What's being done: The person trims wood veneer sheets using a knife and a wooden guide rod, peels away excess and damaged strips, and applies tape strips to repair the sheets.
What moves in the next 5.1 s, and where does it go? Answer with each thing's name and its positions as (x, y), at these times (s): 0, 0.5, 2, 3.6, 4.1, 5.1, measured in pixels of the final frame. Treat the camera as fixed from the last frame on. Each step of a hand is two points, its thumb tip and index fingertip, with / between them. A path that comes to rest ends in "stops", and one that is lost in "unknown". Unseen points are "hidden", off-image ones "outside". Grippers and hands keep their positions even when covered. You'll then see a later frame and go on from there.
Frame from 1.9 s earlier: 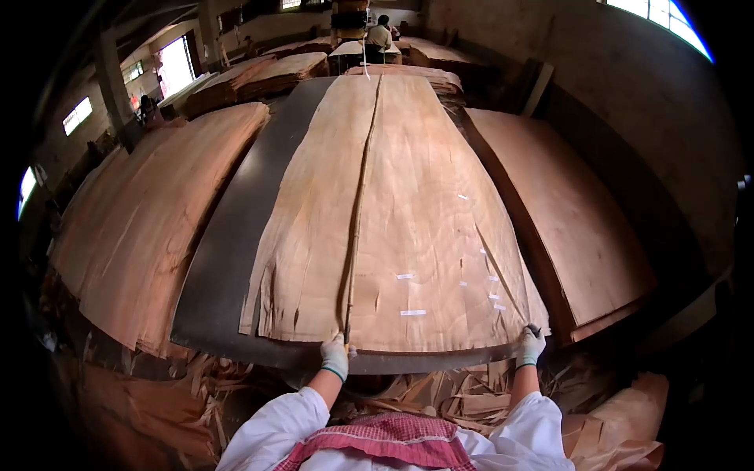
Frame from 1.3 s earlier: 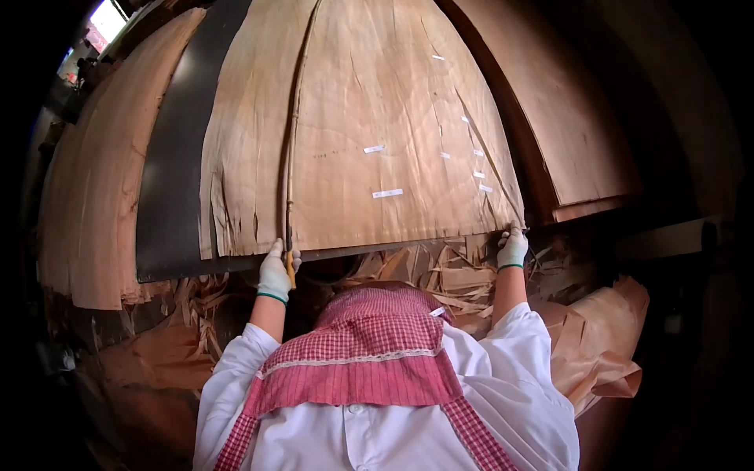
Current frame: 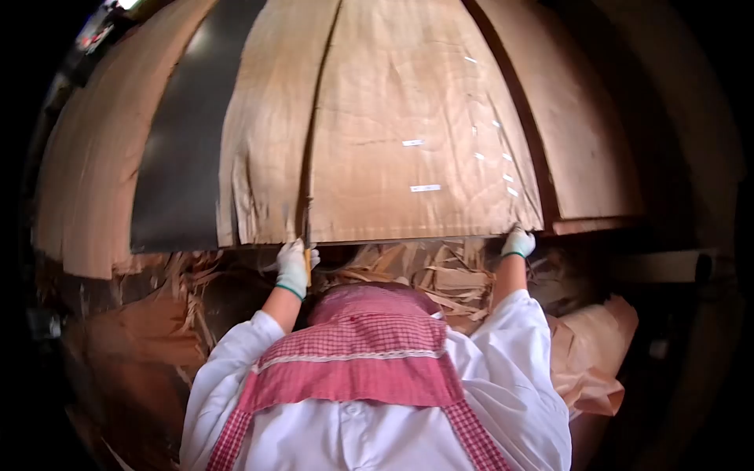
wide pale veneer sheet with tape patches: (395, 94) (402, 49) (308, 113) stops
long bamboo guide rod: (315, 100) (326, 54) (309, 82) (306, 59) stops
dark trimming knife: (517, 227) hidden (519, 237) hidden (565, 23) (514, 212)
left hand: (297, 237)/(304, 239) (301, 228)/(309, 232) (282, 233)/(296, 243) unknown
right hand: (517, 220)/(520, 226) (519, 214)/(521, 219) (530, 233)/(526, 235) unknown

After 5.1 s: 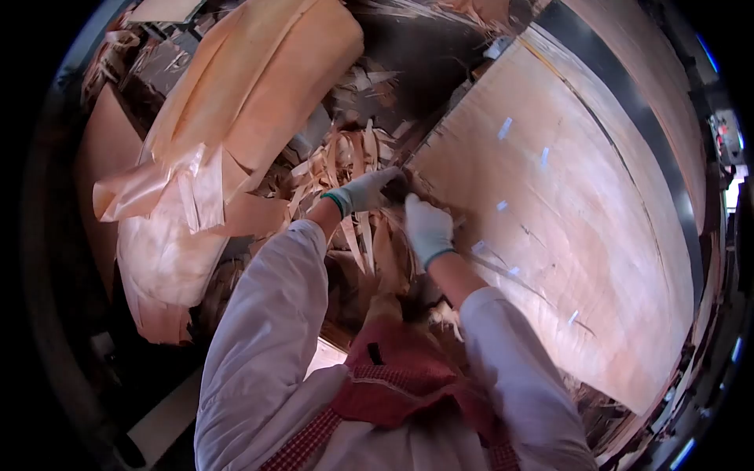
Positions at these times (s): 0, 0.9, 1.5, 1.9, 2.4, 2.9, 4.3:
dark trimming knife: (404, 194) (571, 336) (601, 368) (621, 387) (625, 390) (638, 404) hidden
long narrow veneer strip: hidden (509, 303) (554, 338) (550, 354) (615, 395) (599, 391) (654, 393)
left hand: (389, 203)/(403, 173) (458, 253)/(466, 242) (560, 328)/(565, 317) (565, 322)/(560, 313) (628, 390)/(622, 389) (618, 377)/(615, 373) (653, 407)/(654, 404)
right hand: (417, 214)/(420, 209) (569, 339)/(572, 340) (596, 365)/(596, 364) (621, 391)/(623, 388) (624, 395)/(624, 393) (637, 408)/(638, 407) (648, 411)/(650, 408)

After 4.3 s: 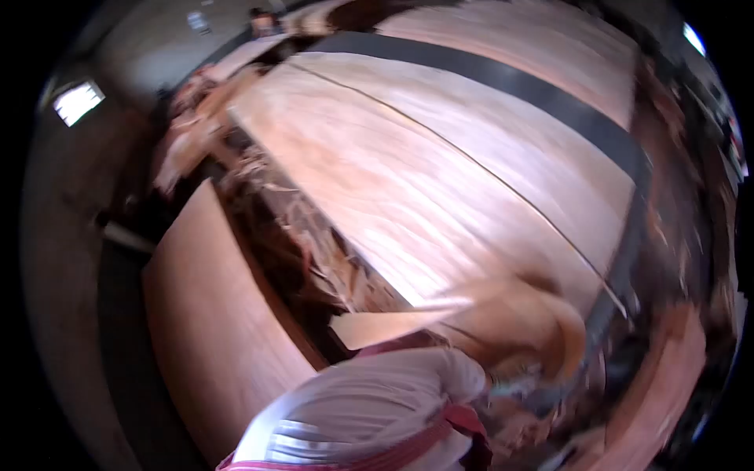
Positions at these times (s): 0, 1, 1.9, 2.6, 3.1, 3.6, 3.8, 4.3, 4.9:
dark trimming knife: hidden (288, 157) (204, 116) (213, 127) (211, 118) (228, 102) (235, 110) stops
long narrow veneer strip: (507, 312) (229, 158) (193, 91) (204, 124) (213, 126) (231, 114) (241, 118) (243, 120) (241, 124)
left hand: (533, 378)/(538, 369) (167, 149)/(174, 132) (193, 148)/(204, 144) (201, 147)/(203, 147) (203, 131)/(206, 131) (222, 120)/(223, 122) (233, 124)/(233, 125) (240, 130)/(243, 131) (241, 129)/(243, 131)
right hand: (526, 398)/(537, 392) (275, 186)/(295, 147) (190, 102)/(193, 105) (209, 130)/(211, 133) (213, 118)/(213, 115) (225, 104)/(231, 103) (235, 111)/(238, 107) stops

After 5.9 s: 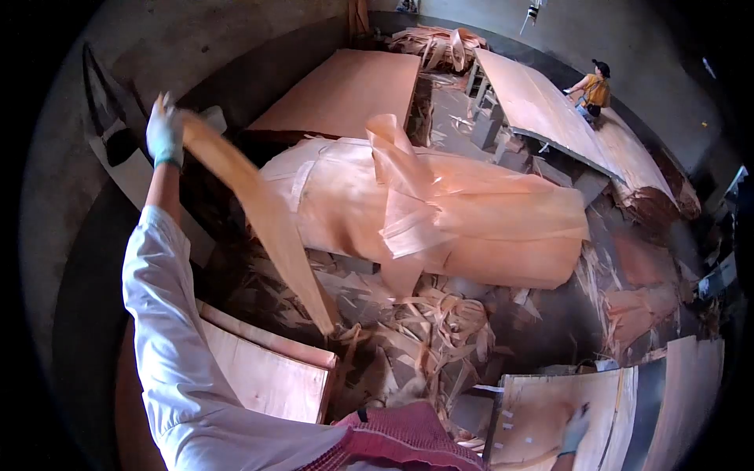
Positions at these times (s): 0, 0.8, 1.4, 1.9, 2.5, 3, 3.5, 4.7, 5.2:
long bamboo guide rod: (613, 424) (613, 424) (613, 424) (613, 424) (656, 396) (677, 320) (696, 273) (665, 227) (638, 246)
dark trimming knife: (583, 410) (507, 271) (574, 304) (621, 396) (647, 375) (668, 335) (679, 287) hidden hidden
long narrow veneer strip: (265, 212) (506, 138) hidden hidden hidden hidden hidden hidden hidden
left hand: (175, 106)/(168, 96) (538, 120)/(548, 105) (549, 156)/(549, 149) (622, 239)/(623, 239) (659, 272)/(659, 275) (661, 267)/(660, 267) (647, 243)/(645, 242) (654, 227)/(651, 227) (630, 242)/(627, 241)
right hand: (578, 407)/(586, 402) (504, 271)/(508, 268) (574, 299)/(570, 307) (623, 388)/(618, 390) (647, 372)/(643, 369) (671, 336)/(668, 336) (680, 285)/(677, 285) (655, 255)/(653, 259) (654, 257)/(653, 258)

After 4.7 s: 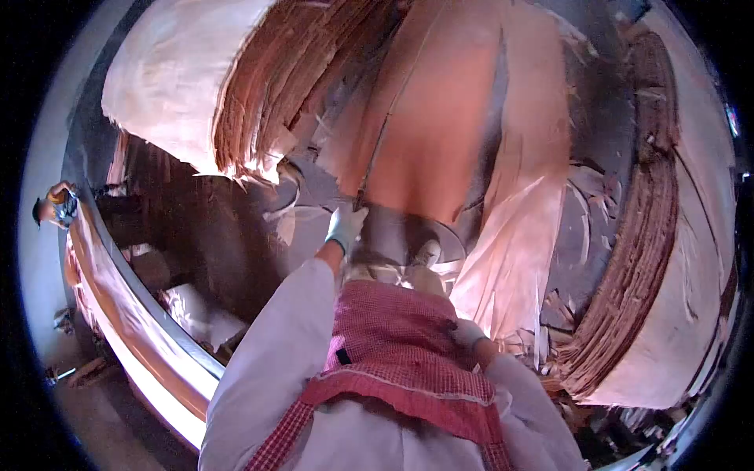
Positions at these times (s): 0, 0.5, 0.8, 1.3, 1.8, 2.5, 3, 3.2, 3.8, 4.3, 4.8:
long bamboo guide rod: (391, 112) (391, 120) (399, 119) (412, 74) (332, 27) (282, 221) (303, 322) (318, 370) outside outside outside
dark trimming knife: hidden hidden hidden hidden hidden (277, 129) (265, 204) (387, 262) outside outside outside
long reddish veneer sheet: (430, 106) (430, 106) (426, 131) (437, 101) (415, 69) (371, 39) (372, 78) (404, 109) (608, 354) outside outside
left hand: (364, 214)/(358, 214) (369, 193)/(363, 194) (376, 191)/(365, 188) (389, 160)/(386, 164) (306, 124)/(299, 128) (303, 241)/(299, 240) (340, 274)/(343, 266) (363, 317)/(367, 308) (398, 445)/(407, 440) outside outside
right hand: (447, 330)/(452, 328) (453, 281)/(453, 282) (461, 249)/(465, 248) (455, 251)/(460, 251) (432, 207)/(427, 210) (264, 143)/(275, 140) (261, 209)/(275, 206) (365, 260)/(378, 257) outside/(504, 470) outside outside

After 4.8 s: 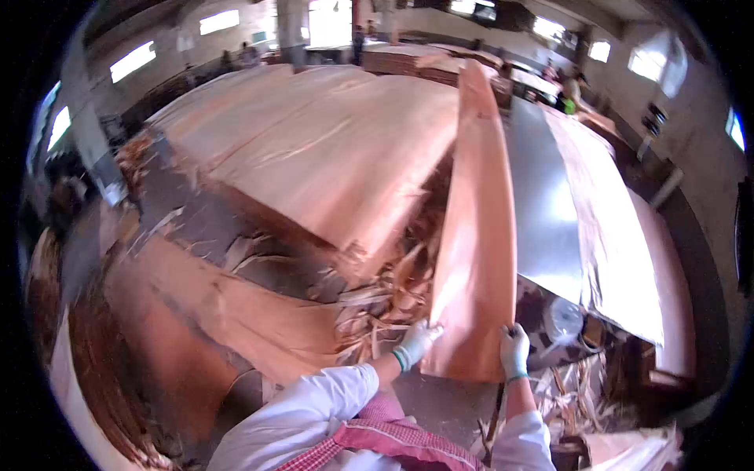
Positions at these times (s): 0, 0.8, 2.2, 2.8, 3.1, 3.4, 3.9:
long bamboo guide rod: (495, 418) (522, 306) (556, 183) (542, 175) (541, 172) (536, 179) (526, 198)
dark trimming knife: (508, 332) (533, 249) (589, 235) (592, 271) (588, 263) (585, 267) (583, 295)
long reddish veneer sheet: (477, 224) (527, 177) (558, 185) (555, 190) (554, 189) (550, 191) (550, 211)
left hand: (441, 328)/(439, 329) (494, 234)/(489, 230) (541, 257)/(542, 270) (507, 266)/(508, 271) (509, 252)/(510, 257) (507, 247)/(508, 253) (497, 252)/(500, 259)
right hand: (503, 329)/(506, 332) (530, 246)/(532, 254) (585, 235)/(582, 237) (584, 270)/(584, 271) (581, 264)/(580, 265) (579, 265)/(577, 268) (579, 294)/(579, 298)

